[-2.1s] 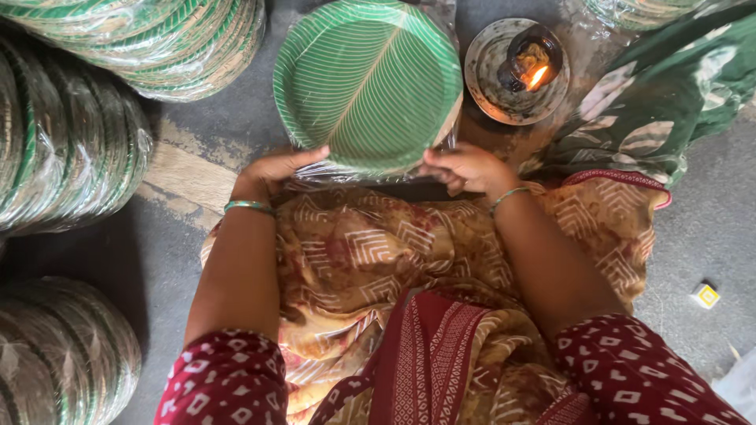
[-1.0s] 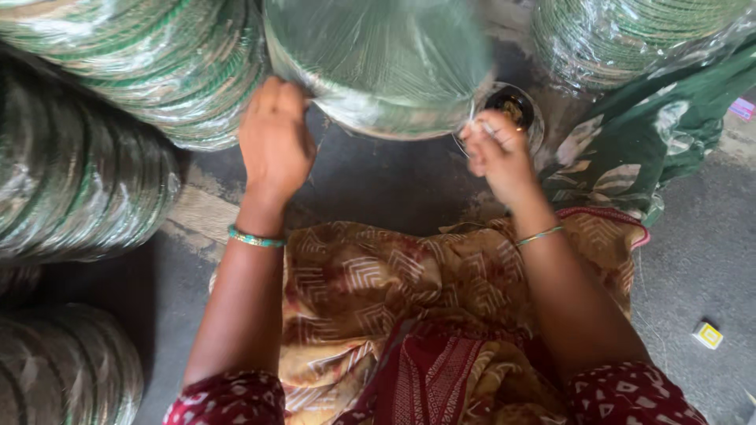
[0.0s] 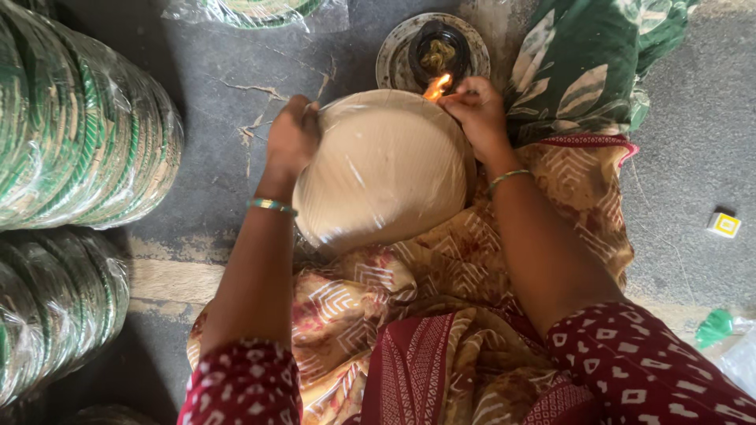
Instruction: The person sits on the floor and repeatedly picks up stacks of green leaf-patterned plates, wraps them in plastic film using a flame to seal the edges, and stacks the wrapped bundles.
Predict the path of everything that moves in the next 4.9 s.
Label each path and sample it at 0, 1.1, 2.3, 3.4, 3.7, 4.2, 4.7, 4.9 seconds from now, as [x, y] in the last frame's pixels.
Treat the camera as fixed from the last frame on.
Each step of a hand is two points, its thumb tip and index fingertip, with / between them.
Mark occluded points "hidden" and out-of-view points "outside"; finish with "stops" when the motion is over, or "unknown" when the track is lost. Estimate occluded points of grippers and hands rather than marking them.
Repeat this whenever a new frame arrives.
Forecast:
plastic-wrapped stack of green leaf-patterned plates: [385, 169] [393, 164] [325, 182] [347, 235] [259, 51] [368, 157] [382, 163] [351, 165]
left hand: [313, 104]/[309, 111] [252, 167]/[293, 177] [309, 242]/[256, 205] [145, 233]/[128, 236] [166, 160]/[150, 129] [281, 113]/[278, 116] [297, 107]/[298, 114] [265, 95]/[266, 104]
right hand: [444, 101]/[459, 91] [439, 86]/[434, 77] [427, 140]/[414, 104] [443, 72]/[436, 86] [402, 92]/[391, 94] [441, 89]/[435, 86] [452, 99]/[458, 89] [432, 136]/[434, 111]

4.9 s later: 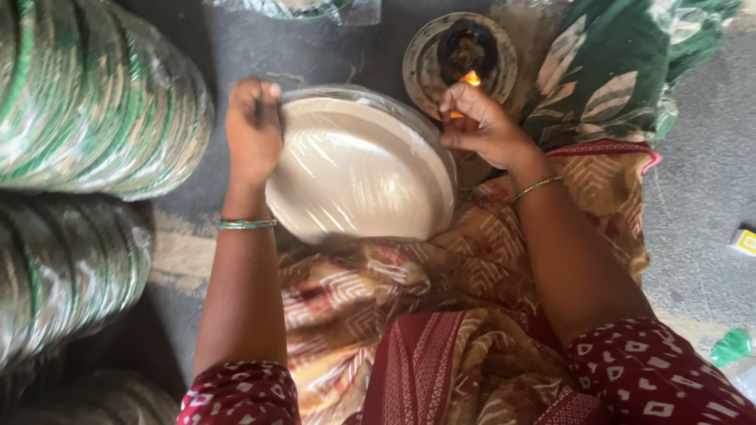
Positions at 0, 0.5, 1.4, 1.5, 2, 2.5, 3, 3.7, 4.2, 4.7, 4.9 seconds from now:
plastic-wrapped stack of green leaf-patterned plates: [360, 165] [357, 207] [391, 145] [371, 153] [54, 149] hidden hidden hidden hidden hidden hidden
plastic-wrapped stack of green leaf-patterned plates: outside outside outside outside outside outside outside [355, 166] [274, 112] [289, 130] [289, 130]
left hand: [276, 89]/[276, 99] [330, 124]/[323, 120] [331, 168]/[312, 160] [307, 163]/[292, 151] [157, 247]/outside [211, 152]/[174, 138] [227, 146]/[208, 132] [236, 167]/[240, 148] [104, 125]/[106, 136] [240, 240]/[231, 234] [232, 181]/[199, 194]
right hand: [446, 138]/[450, 112] [368, 151]/[364, 140] [476, 95]/[474, 97] [472, 110]/[468, 104] [268, 133]/[231, 77] outside outside [435, 97]/[432, 85] [401, 11]/[395, 12] [401, 164]/[401, 158] [365, 142]/[394, 117]

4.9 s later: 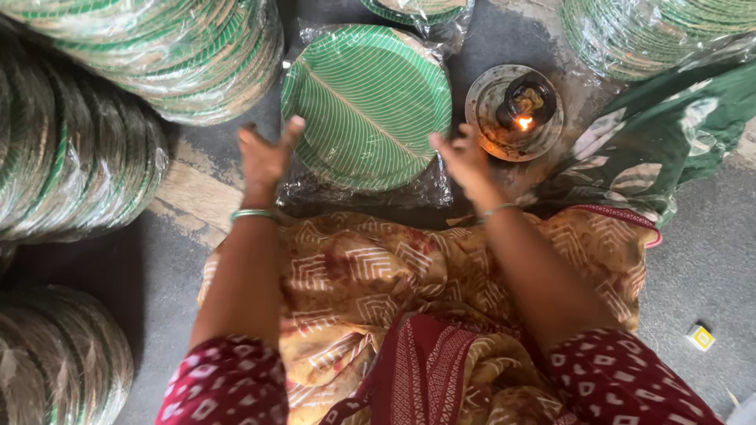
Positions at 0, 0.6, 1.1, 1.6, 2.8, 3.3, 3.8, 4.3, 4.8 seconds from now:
plastic-wrapped stack of green leaf-patterned plates: [366, 109] [386, 105] [479, 212] [421, 166] [443, 171] [450, 194] [456, 165] [431, 174] [432, 172]
left hand: [300, 132]/[255, 133] [331, 158]/[338, 167] [269, 68]/[263, 68] [363, 93]/[358, 88] [412, 89]/[417, 91] [427, 103]/[430, 109] [396, 178]/[380, 157] [385, 173]/[350, 152] [388, 202]/[348, 131]
right hand: [433, 144]/[460, 133] [463, 150]/[458, 157] [543, 71]/[534, 80] [508, 139]/[508, 138] [498, 173]/[501, 146] [468, 145]/[474, 136] [546, 140]/[544, 138] [513, 148]/[511, 151] [534, 184]/[531, 143]

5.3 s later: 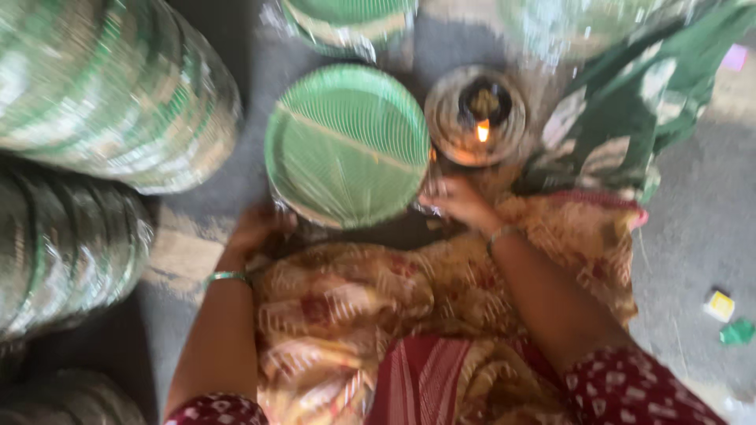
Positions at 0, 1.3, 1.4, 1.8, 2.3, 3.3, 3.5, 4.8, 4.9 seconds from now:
plastic-wrapped stack of green leaf-patterned plates: [348, 146] [388, 196] [397, 189] [414, 192] [394, 192] [414, 180] [410, 170] hidden hidden
left hand: [297, 225]/[281, 216] [315, 147]/[311, 148] [327, 138]/[323, 145] [356, 132]/[351, 139] [358, 135]/[363, 141] [373, 202]/[345, 184] [363, 184]/[336, 172] [282, 163]/[255, 147] [281, 157]/[258, 143]
right hand: [425, 204]/[425, 197] [459, 160]/[455, 157] [470, 154]/[464, 148] [488, 145]/[501, 145] [453, 168]/[446, 147] [497, 136]/[494, 140] [491, 135]/[488, 136] unknown

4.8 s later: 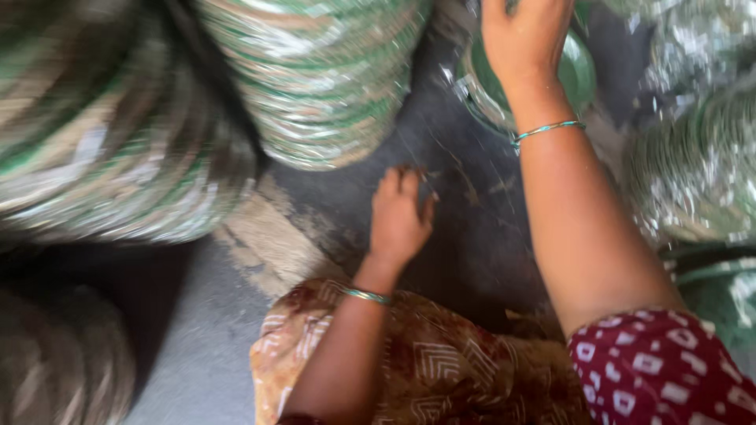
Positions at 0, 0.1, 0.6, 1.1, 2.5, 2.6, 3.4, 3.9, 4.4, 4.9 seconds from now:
plastic-wrapped stack of green leaf-patterned plates: [528, 77] [528, 77] [518, 98] [475, 228] [436, 289] [414, 267] [439, 209] [428, 210] [474, 274] [455, 198]
left hand: [427, 205]/[414, 176] [429, 198]/[416, 173] [428, 208]/[414, 188] [430, 206]/[388, 183] [556, 211]/[550, 200] [652, 302]/[640, 268] [406, 303]/[368, 238] [375, 274]/[372, 258] [385, 167]/[402, 159] [346, 258]/[337, 217]

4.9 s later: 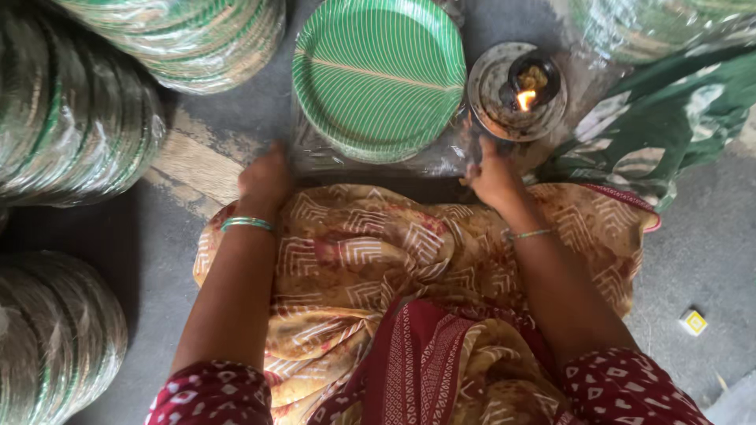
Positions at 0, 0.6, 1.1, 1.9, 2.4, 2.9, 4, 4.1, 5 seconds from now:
plastic-wrapped stack of green leaf-patterned plates: [378, 76] [388, 92] [403, 100] outside [406, 94] [439, 165] [449, 172] [454, 176] [457, 156]
left hand: [288, 165]/[268, 130] [349, 146]/[341, 154] [354, 158]/[358, 166] [279, 77]/[276, 62] [316, 70]/[314, 63] [399, 77]/[393, 80] [397, 89]/[405, 89] [401, 101]/[408, 100] [393, 153]/[374, 145]
right hand: [474, 161]/[490, 119] [440, 149]/[447, 158] [469, 156]/[462, 164] [528, 85]/[522, 79] [500, 113]/[490, 120] [522, 130]/[520, 127] [503, 181]/[511, 139] [500, 176]/[494, 136] [545, 118]/[541, 116]

